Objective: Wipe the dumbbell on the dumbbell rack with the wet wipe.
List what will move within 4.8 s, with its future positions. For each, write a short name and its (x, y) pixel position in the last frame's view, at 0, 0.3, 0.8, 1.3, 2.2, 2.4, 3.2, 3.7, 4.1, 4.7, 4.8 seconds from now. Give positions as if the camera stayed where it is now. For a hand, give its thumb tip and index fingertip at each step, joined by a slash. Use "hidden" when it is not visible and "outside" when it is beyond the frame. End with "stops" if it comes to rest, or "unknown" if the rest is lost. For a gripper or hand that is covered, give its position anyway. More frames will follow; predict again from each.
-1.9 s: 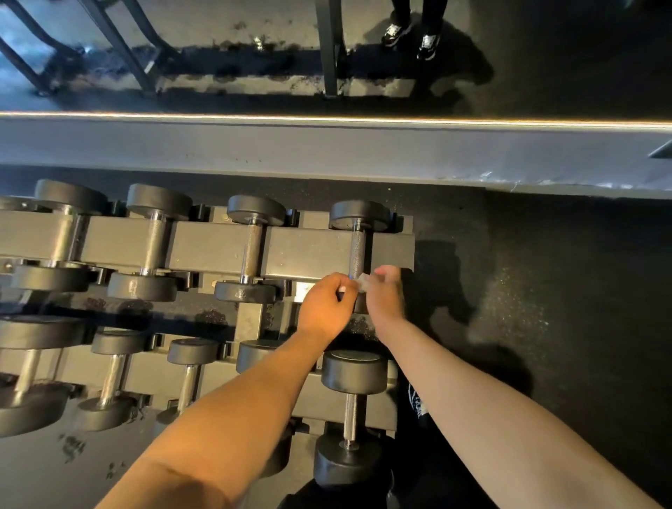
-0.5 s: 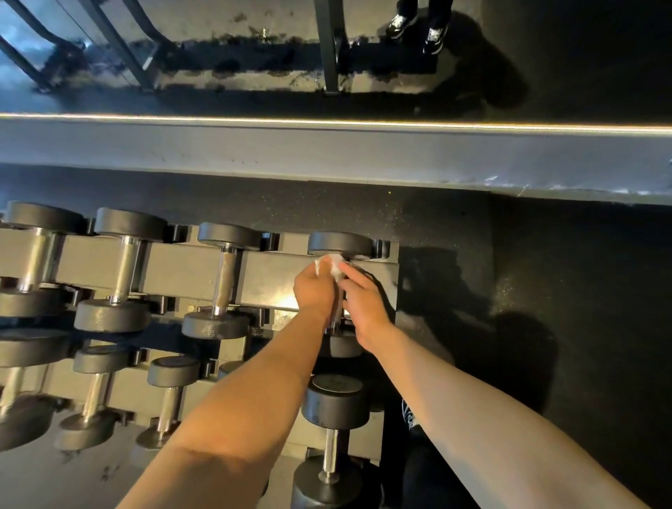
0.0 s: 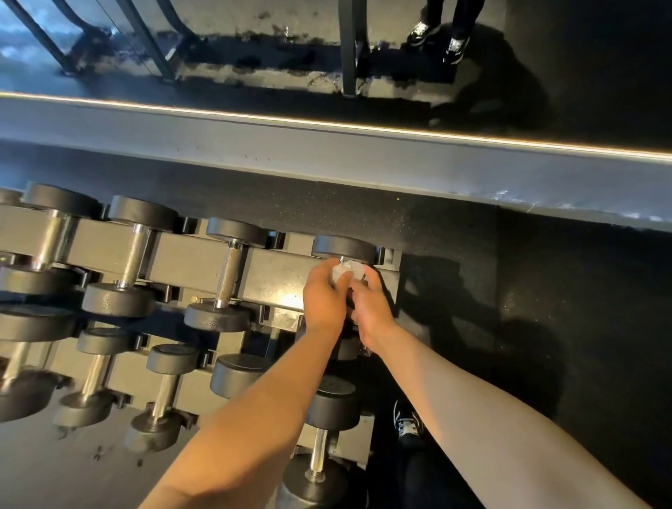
white wet wipe: (348, 272) (348, 269) (349, 267) (345, 278) (347, 303) (354, 276) (347, 277) (350, 282) (340, 314) (319, 278) (320, 278)
left hand: (345, 272)/(342, 262) (339, 262)/(347, 270) (343, 261)/(347, 271) (347, 284)/(335, 277) (352, 335)/(331, 292) (347, 331)/(323, 292) (309, 318)/(304, 289) (310, 317)/(305, 289) (329, 323)/(328, 297) (316, 280)/(321, 265) (315, 279)/(323, 263)
right hand: (351, 282)/(352, 264) (355, 281)/(344, 272) (356, 288)/(343, 280) (355, 298)/(346, 291) (345, 302)/(340, 306) (352, 279)/(348, 273) (356, 274)/(350, 275) (358, 274)/(356, 277) (344, 308)/(335, 301) (332, 296)/(329, 279) (333, 298)/(333, 279)

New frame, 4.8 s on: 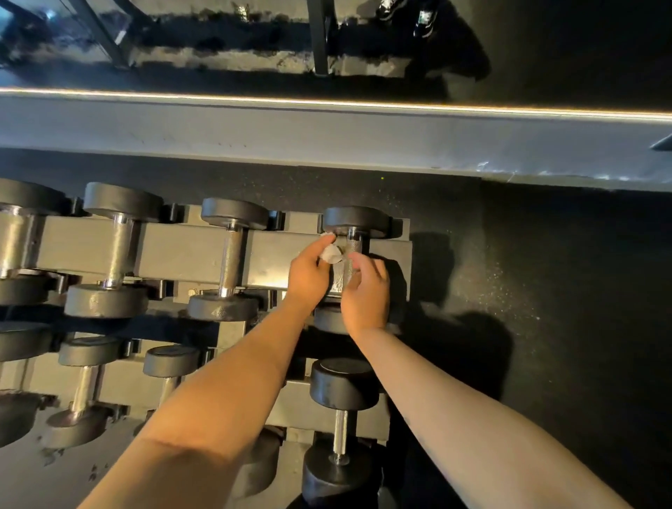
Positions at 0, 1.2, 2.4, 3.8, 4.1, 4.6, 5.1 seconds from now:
white wet wipe: (332, 254) (347, 277) (327, 409) outside (322, 508) outside outside
left hand: (328, 256)/(334, 239) (347, 288)/(345, 289) (311, 400)/(325, 407) (319, 507)/outside (301, 500)/(312, 492) (304, 505)/(308, 502) outside/(312, 493)
right hand: (351, 273)/(348, 253) (365, 274)/(361, 253) (338, 392)/(331, 376) (366, 499)/(354, 480) (354, 489)/(346, 471) (323, 501)/(328, 482) outside/(342, 474)

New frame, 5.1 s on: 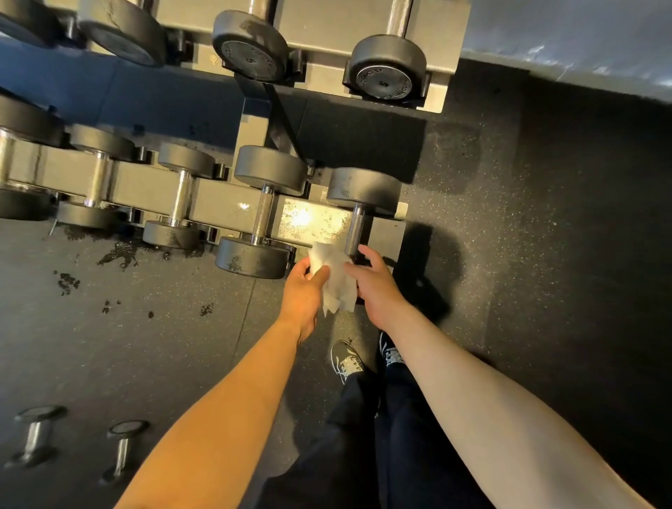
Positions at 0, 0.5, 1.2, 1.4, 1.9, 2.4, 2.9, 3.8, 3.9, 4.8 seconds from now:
white wet wipe: (334, 277) (337, 274) (349, 182) (342, 173) (337, 174) (356, 177) (376, 179) (353, 230) (348, 238) (349, 251)
left hand: (328, 269)/(325, 258) (336, 282)/(333, 263) (342, 193)/(352, 183) (356, 185)/(347, 161) (339, 177)/(341, 170) (390, 234)/(407, 194) (365, 189)/(371, 172) (350, 231)/(346, 232) (346, 240)/(341, 241) (355, 255)/(350, 254)
right hand: (344, 262)/(356, 245) (348, 277)/(341, 253) (376, 175)/(370, 164) (376, 175)/(373, 162) (378, 176)/(375, 161) (411, 177)/(406, 172) (398, 197)/(393, 192) (363, 243)/(356, 234) (362, 246)/(355, 235) (371, 266)/(369, 248)

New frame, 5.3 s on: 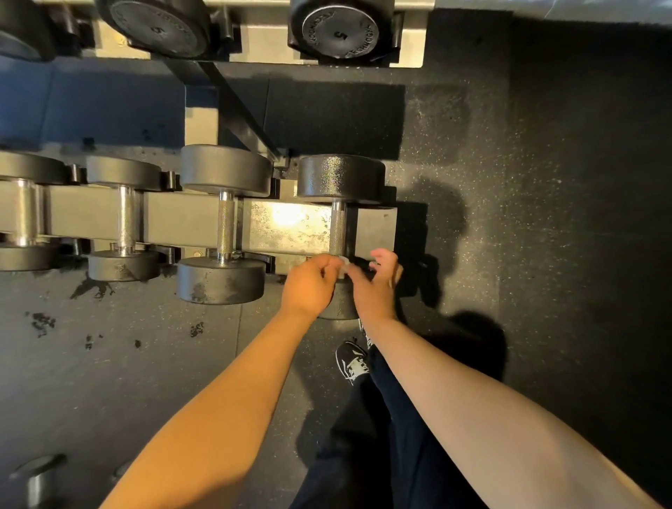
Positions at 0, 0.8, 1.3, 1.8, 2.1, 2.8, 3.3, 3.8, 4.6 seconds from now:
white wet wipe: (343, 265) (342, 264) (335, 262) (328, 260) (348, 260) (346, 257) (340, 266) (352, 238) (344, 209)
left hand: (333, 265)/(342, 263) (309, 271)/(315, 255) (310, 271)/(317, 253) (312, 272)/(320, 251) (311, 272)/(318, 254) (311, 272)/(323, 257) (308, 270)/(317, 251) (327, 247)/(326, 226) (320, 250)/(328, 228)
right hand: (350, 265)/(369, 252) (346, 270)/(338, 268) (336, 263)/(353, 264) (315, 274)/(338, 262) (347, 263)/(356, 266) (346, 259)/(350, 262) (339, 264)/(348, 269) (350, 232)/(350, 233) (343, 212)/(337, 217)

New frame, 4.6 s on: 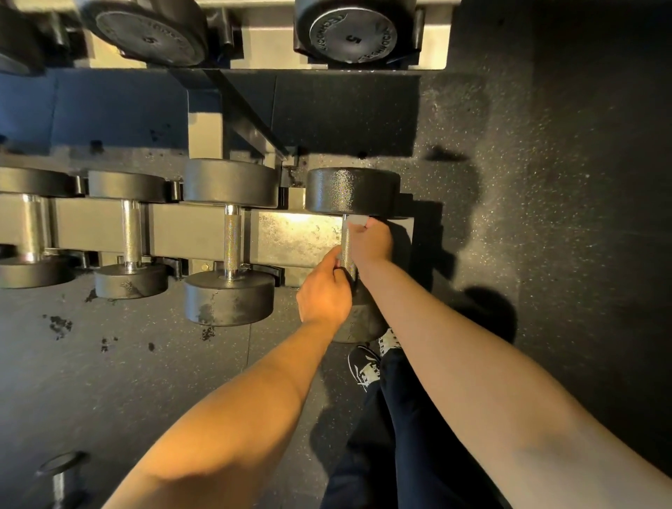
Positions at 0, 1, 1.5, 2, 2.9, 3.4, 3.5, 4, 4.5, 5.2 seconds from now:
white wet wipe: (357, 222) (354, 269) (346, 226) (336, 239) (325, 229) (335, 276) (335, 262) (338, 246) (341, 229) (352, 231)
left hand: (332, 269)/(341, 244) (330, 265)/(338, 242) (334, 234)/(343, 232) (332, 238)/(338, 237) (328, 224)/(330, 224) (326, 267)/(328, 271) (334, 250)/(340, 253) (335, 263)/(347, 267) (344, 223)/(350, 223) (341, 238)/(351, 236)
right hand: (356, 226)/(350, 230) (356, 281)/(365, 277) (354, 253)/(354, 232) (367, 262)/(363, 241) (358, 261)/(350, 250) (361, 270)/(351, 250) (361, 270)/(352, 250) (368, 268)/(359, 250) (364, 266)/(353, 249) (371, 266)/(359, 249)

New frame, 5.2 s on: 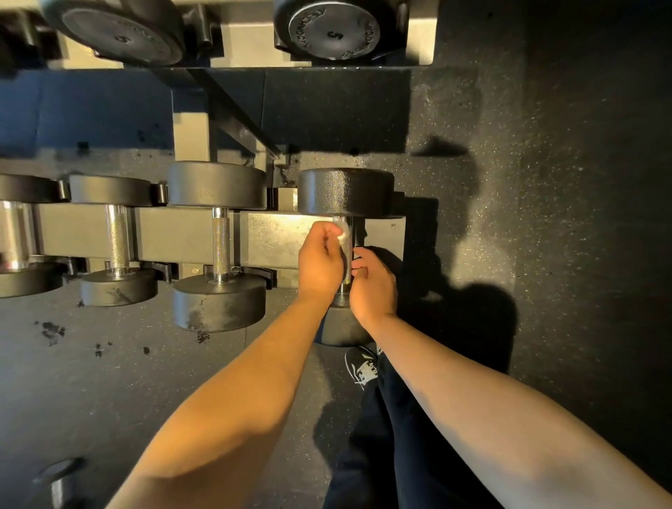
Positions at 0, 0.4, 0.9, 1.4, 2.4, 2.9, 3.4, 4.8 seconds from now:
white wet wipe: (341, 232) (344, 222) (337, 274) (333, 321) (342, 314) (361, 322) (323, 314) (313, 313)
left hand: (330, 239)/(341, 238) (329, 237)/(352, 229) (320, 289)/(344, 289) (321, 328)/(333, 312) (338, 333)/(332, 299) (353, 347)/(349, 310) (331, 332)/(319, 305) (315, 327)/(300, 304)
right hand: (362, 267)/(349, 250) (360, 259)/(345, 252) (370, 271)/(365, 249) (375, 297)/(365, 283) (382, 303)/(366, 301) (389, 303)/(367, 293) (351, 300)/(332, 297) (379, 311)/(364, 296)

